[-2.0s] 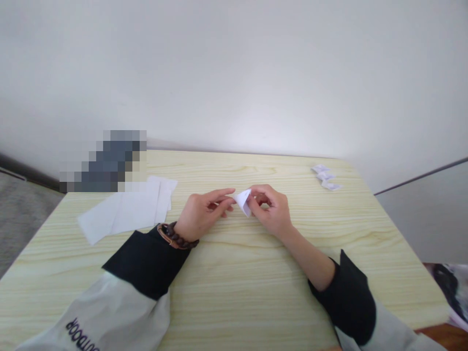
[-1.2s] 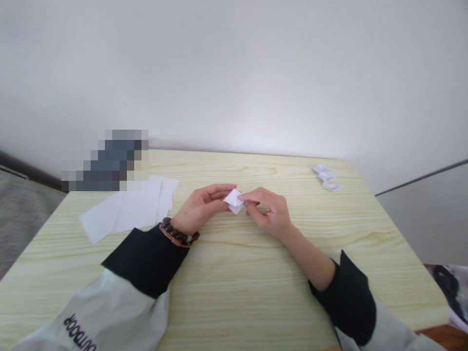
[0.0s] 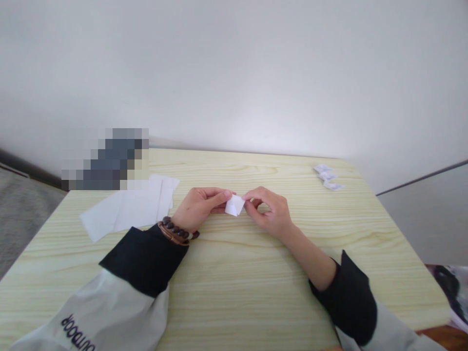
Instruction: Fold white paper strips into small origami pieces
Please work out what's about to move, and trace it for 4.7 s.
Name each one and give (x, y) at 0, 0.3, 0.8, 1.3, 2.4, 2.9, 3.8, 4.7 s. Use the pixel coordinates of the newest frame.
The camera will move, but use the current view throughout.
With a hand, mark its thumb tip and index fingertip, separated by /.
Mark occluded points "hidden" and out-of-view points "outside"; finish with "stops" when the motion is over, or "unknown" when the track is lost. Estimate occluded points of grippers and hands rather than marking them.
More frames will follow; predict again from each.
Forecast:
folded white paper piece: (235, 205) (236, 205) (234, 206) (235, 200) (235, 202) (241, 212) (239, 211) (234, 203)
left hand: (233, 194)/(237, 195) (233, 194)/(236, 196) (235, 195)/(236, 196) (242, 207)/(242, 201) (243, 212)/(241, 208) (244, 211)/(242, 221) (246, 216)/(241, 222) (244, 211)/(240, 213)
right hand: (247, 203)/(243, 202) (249, 203)/(245, 201) (242, 202)/(244, 212) stops

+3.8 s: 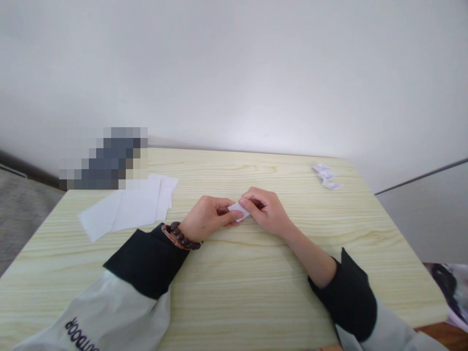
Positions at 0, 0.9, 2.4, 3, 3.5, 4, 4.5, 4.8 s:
folded white paper piece: (239, 211) (234, 203) (233, 198) (234, 196) (234, 207) (234, 199) stops
left hand: (246, 215)/(241, 221) (244, 211)/(240, 213) (241, 204)/(240, 205) (242, 206)/(240, 204) (239, 198)/(238, 202) (237, 197)/(236, 189) (238, 200)/(237, 206) (238, 197)/(237, 207)
right hand: (241, 202)/(241, 210) (241, 204)/(242, 212) (241, 202)/(243, 213) (241, 201)/(243, 212) (239, 206)/(247, 217) (241, 202)/(246, 213) stops

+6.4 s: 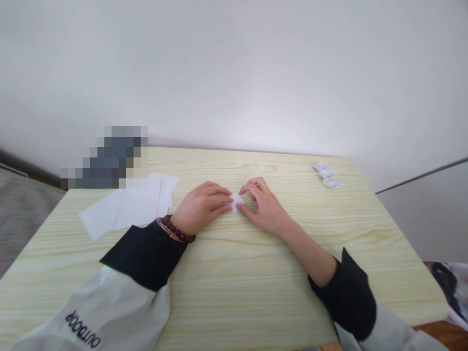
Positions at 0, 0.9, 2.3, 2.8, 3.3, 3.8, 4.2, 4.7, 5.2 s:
left hand: (232, 206)/(234, 202) (234, 206)/(234, 207) (230, 198)/(230, 199) (230, 198)/(231, 193) (230, 200)/(231, 196) (233, 198)/(231, 193) (236, 198)/(235, 194) (236, 199)/(237, 201) (235, 197)/(236, 201)
right hand: (240, 205)/(238, 198) (242, 207)/(237, 204) (240, 196)/(240, 198) (241, 197)/(241, 196) (239, 199)/(239, 197) (242, 196)/(241, 198) (240, 197)/(243, 201) (241, 201)/(245, 212) (243, 202)/(245, 214)

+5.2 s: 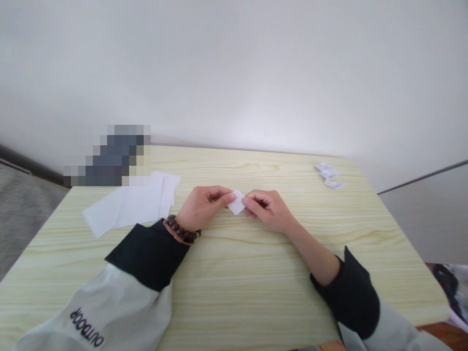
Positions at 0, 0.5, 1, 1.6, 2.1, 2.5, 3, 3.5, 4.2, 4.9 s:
folded white paper piece: (236, 203) (238, 200) (234, 207) (224, 192) (224, 185) (236, 187) (231, 182) (228, 181) (229, 184) (230, 185)
left hand: (237, 196)/(238, 201) (235, 196)/(235, 206) (237, 198)/(235, 203) (231, 195)/(232, 190) (231, 190)/(230, 186) (231, 187)/(229, 183) (231, 187)/(225, 182) (232, 187)/(229, 185) (233, 185)/(233, 190) (235, 190)/(233, 198)
right hand: (244, 201)/(246, 214) (245, 200)/(249, 214) (242, 205)/(246, 217) (242, 200)/(241, 210) (239, 195)/(239, 195) (242, 186)/(239, 190) (234, 187)/(233, 195) (235, 185)/(238, 199) (236, 186)/(245, 203) (238, 187)/(244, 205)

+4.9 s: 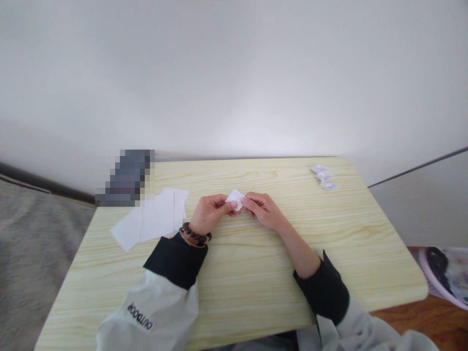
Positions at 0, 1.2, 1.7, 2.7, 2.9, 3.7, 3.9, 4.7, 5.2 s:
folded white paper piece: (235, 199) (236, 197) (236, 199) (236, 199) (235, 198) (234, 198) (235, 198) (235, 199) (234, 209)
left hand: (240, 204)/(238, 209) (234, 199)/(236, 198) (232, 205)/(236, 203) (232, 200)/(233, 197) (232, 198)/(232, 198) (234, 201)/(232, 196) (234, 200)/(232, 196) (235, 200)/(235, 201) (237, 202)/(236, 206)
right hand: (242, 200)/(248, 215) (240, 200)/(239, 199) (241, 203)/(239, 203) (239, 198)/(240, 202) (239, 197)/(240, 200) (238, 197)/(239, 196) (238, 200)/(237, 196) (238, 202)/(238, 207) (238, 209)/(243, 219)

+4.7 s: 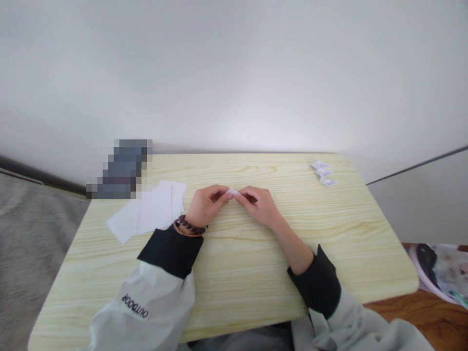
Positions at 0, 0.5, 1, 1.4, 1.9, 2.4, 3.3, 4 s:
folded white paper piece: (233, 193) (232, 203) (235, 196) (235, 198) (235, 195) (234, 196) (234, 197) (235, 203)
left hand: (233, 195)/(233, 195) (236, 197)/(234, 201) (234, 196)/(226, 212) (237, 200)/(230, 215) (235, 196)/(231, 209) (236, 200)/(233, 213) (237, 198)/(234, 211) (238, 197)/(236, 205)
right hand: (236, 196)/(236, 201) (236, 204)/(240, 214) (238, 199)/(243, 212) (239, 202)/(243, 214) (240, 200)/(240, 209) (240, 199)/(244, 211) stops

